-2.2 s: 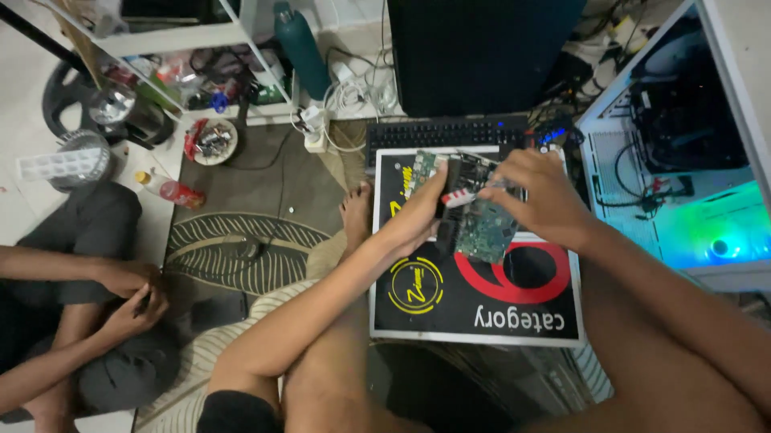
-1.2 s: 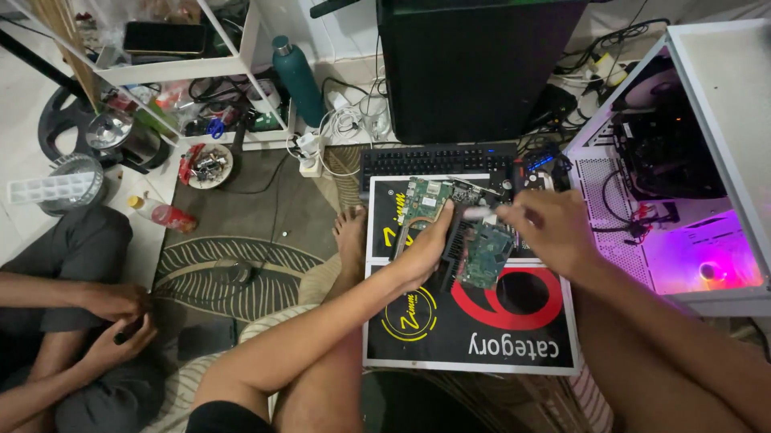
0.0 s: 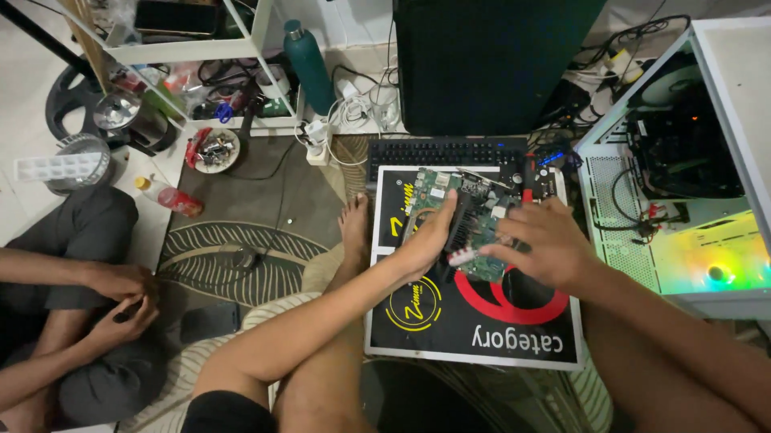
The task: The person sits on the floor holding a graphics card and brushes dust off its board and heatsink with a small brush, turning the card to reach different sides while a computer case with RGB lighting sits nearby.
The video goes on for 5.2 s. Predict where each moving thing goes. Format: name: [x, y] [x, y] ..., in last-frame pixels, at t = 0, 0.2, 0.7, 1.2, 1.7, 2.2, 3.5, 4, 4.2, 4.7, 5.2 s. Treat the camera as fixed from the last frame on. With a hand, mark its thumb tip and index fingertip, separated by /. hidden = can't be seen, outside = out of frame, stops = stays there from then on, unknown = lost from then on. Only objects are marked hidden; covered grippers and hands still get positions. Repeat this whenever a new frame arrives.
black finned graphics card heatsink: [455, 232] [456, 233] [459, 235] [461, 239] [464, 238] [469, 235] [470, 223] [470, 219] [469, 211] [464, 224] [455, 227]
small red and white toothbrush: [473, 253] [487, 229] [503, 219] [504, 220] [487, 255] [487, 244] [488, 203] [492, 185] [484, 226] [482, 238] [490, 219]
left hand: [457, 180]/[480, 217] [456, 183]/[477, 221] [447, 185]/[476, 225] [452, 189]/[482, 224] [457, 197]/[479, 229] [464, 198]/[486, 221] [456, 169]/[494, 201] [451, 165]/[489, 194] [451, 165]/[487, 189] [457, 167]/[489, 202] [450, 167]/[481, 206]
right hand: [481, 252]/[505, 241] [497, 237]/[513, 240] [511, 220]/[523, 231] [516, 219]/[523, 235] [499, 247]/[506, 257] [497, 245]/[515, 242] [511, 193]/[509, 219] [506, 193]/[511, 209] [502, 224]/[512, 234] [502, 234]/[507, 252] [514, 222]/[515, 234]

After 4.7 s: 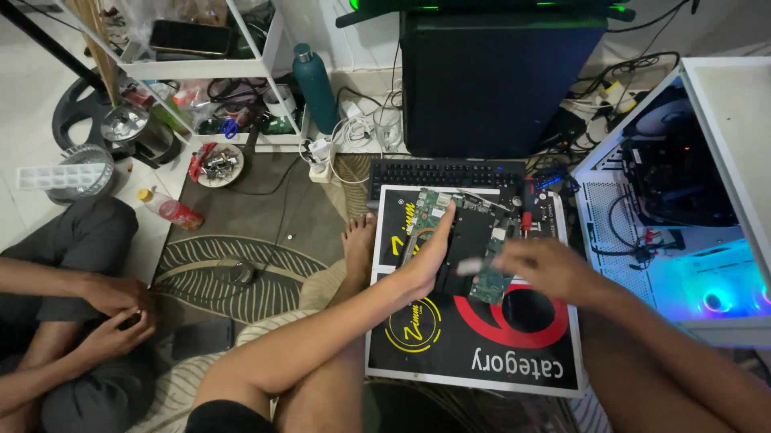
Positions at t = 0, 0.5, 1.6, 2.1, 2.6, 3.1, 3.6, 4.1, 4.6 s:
small red and white toothbrush: [483, 263] [492, 246] [484, 257] [505, 259] [498, 243] [512, 223] [504, 222] [504, 223] [515, 218]
left hand: [461, 194]/[491, 229] [455, 194]/[483, 232] [438, 186]/[459, 216] [450, 194]/[476, 228] [456, 209]/[489, 245] [459, 202]/[485, 241] [465, 200]/[484, 234] [460, 210]/[482, 237] [467, 213]/[479, 249]
right hand: [503, 260]/[507, 279] [515, 249]/[516, 261] [506, 263]/[510, 257] [528, 253]/[531, 261] [526, 252]/[517, 255] [538, 237]/[527, 234] [531, 231]/[521, 230] [525, 230]/[522, 232] [531, 236]/[522, 245]

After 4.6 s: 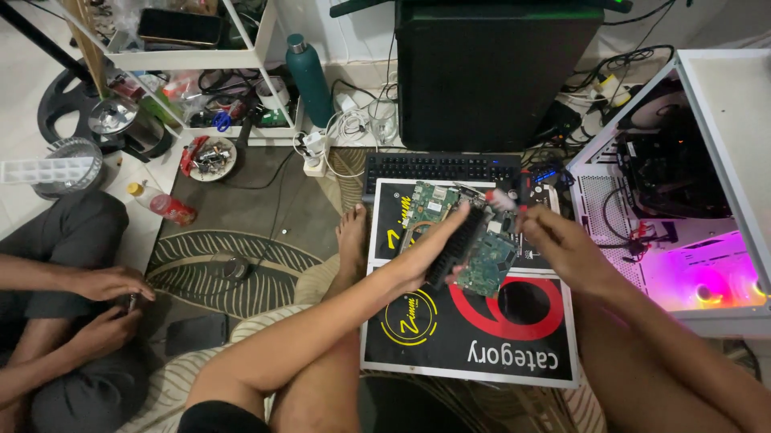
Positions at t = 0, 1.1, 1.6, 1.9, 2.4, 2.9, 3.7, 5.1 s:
small red and white toothbrush: [511, 206] [481, 245] [474, 231] [483, 246] [481, 229] [491, 224] [471, 251] [491, 222]
left hand: [464, 201]/[476, 237] [469, 200]/[476, 209] [463, 187]/[474, 210] [463, 190]/[470, 204] [474, 191]/[473, 202] [468, 194]/[465, 205] [457, 199]/[471, 225] [465, 190]/[460, 220]
right hand: [528, 224]/[518, 233] [498, 245]/[500, 259] [498, 237]/[493, 241] [496, 240]/[503, 249] [491, 228]/[503, 231] [499, 223]/[513, 223] [482, 250]/[490, 247] [507, 221]/[510, 230]

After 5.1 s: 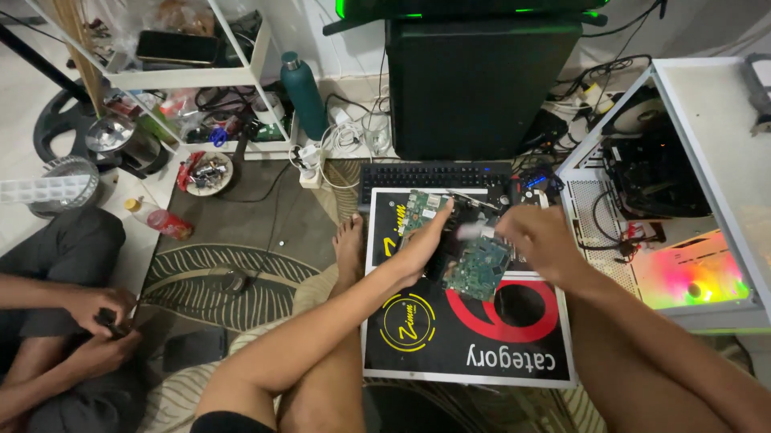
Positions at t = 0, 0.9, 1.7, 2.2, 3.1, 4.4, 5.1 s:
small red and white toothbrush: [484, 231] [494, 219] [488, 236] [479, 255] [481, 248] [474, 261] [481, 238]
left hand: [458, 200]/[455, 231] [450, 195]/[454, 210] [460, 193]/[449, 204] [453, 197]/[445, 208] [442, 196]/[470, 224] [453, 205]/[474, 235] [453, 202]/[474, 225]
right hand: [500, 230]/[503, 239] [509, 223]/[511, 233] [504, 237]/[506, 240] [496, 254]/[499, 264] [510, 243]/[501, 254] [502, 256]/[498, 264] [510, 238]/[505, 242]

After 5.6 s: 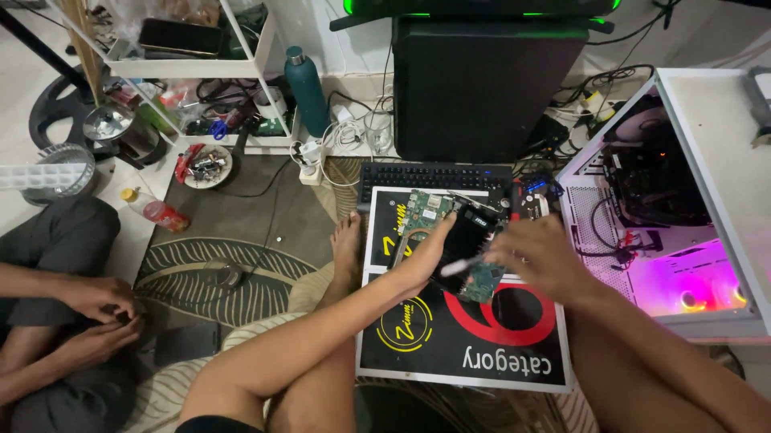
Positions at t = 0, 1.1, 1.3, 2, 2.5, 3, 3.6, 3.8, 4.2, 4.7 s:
small red and white toothbrush: [469, 262] [473, 263] [504, 213] [479, 198] [457, 216] [467, 245] [470, 269] [490, 230] [477, 255] [467, 280]
left hand: [455, 203]/[473, 221] [458, 206]/[474, 223] [455, 204]/[471, 223] [451, 197]/[481, 215] [465, 202]/[480, 222] [452, 192]/[477, 227] [459, 202]/[473, 241] [458, 200]/[473, 236] [460, 202]/[470, 216] [478, 191]/[472, 205]
right hand: [487, 257]/[490, 255] [495, 258]/[497, 252] [525, 217]/[525, 220] [502, 206]/[494, 218] [465, 206]/[481, 219] [481, 240]/[493, 241] [487, 265]/[496, 267] [498, 240]/[502, 250] [490, 250]/[492, 257] [484, 272]/[496, 279]

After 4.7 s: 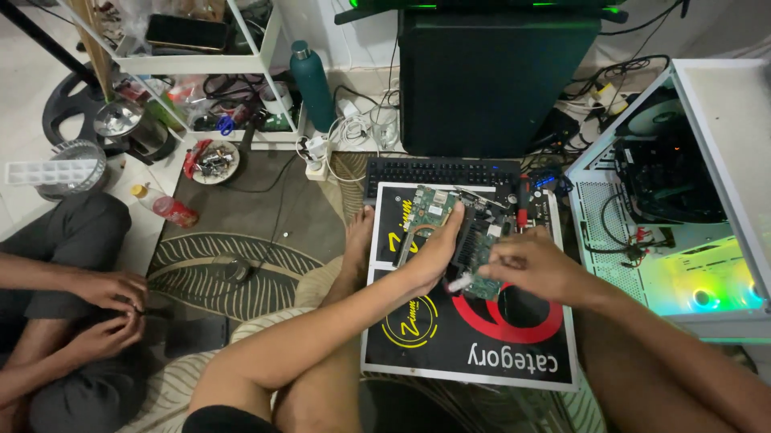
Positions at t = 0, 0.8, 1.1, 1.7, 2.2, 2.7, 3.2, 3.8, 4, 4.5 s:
black finned graphics card heatsink: [465, 248] [464, 255] [465, 249] [467, 249] [470, 258] [468, 247] [472, 253] [452, 230] [454, 232] [456, 238]
small red and white toothbrush: [471, 278] [485, 240] [477, 257] [476, 262] [503, 212] [516, 223] [506, 221] [504, 215] [503, 223] [482, 267]
left hand: [479, 189]/[474, 203] [466, 205]/[483, 230] [457, 208]/[478, 230] [466, 209]/[480, 228] [476, 203]/[490, 221] [498, 262]/[495, 220] [490, 237]/[484, 224] [436, 172]/[481, 208] [443, 176]/[481, 209] [452, 178]/[476, 216]
right hand: [487, 270]/[500, 277] [500, 243]/[502, 243] [497, 248]/[500, 256] [489, 254]/[500, 267] [516, 212]/[528, 228] [527, 217]/[534, 241] [518, 215]/[518, 243] [512, 218]/[524, 238] [511, 223]/[526, 244] [494, 261]/[509, 269]

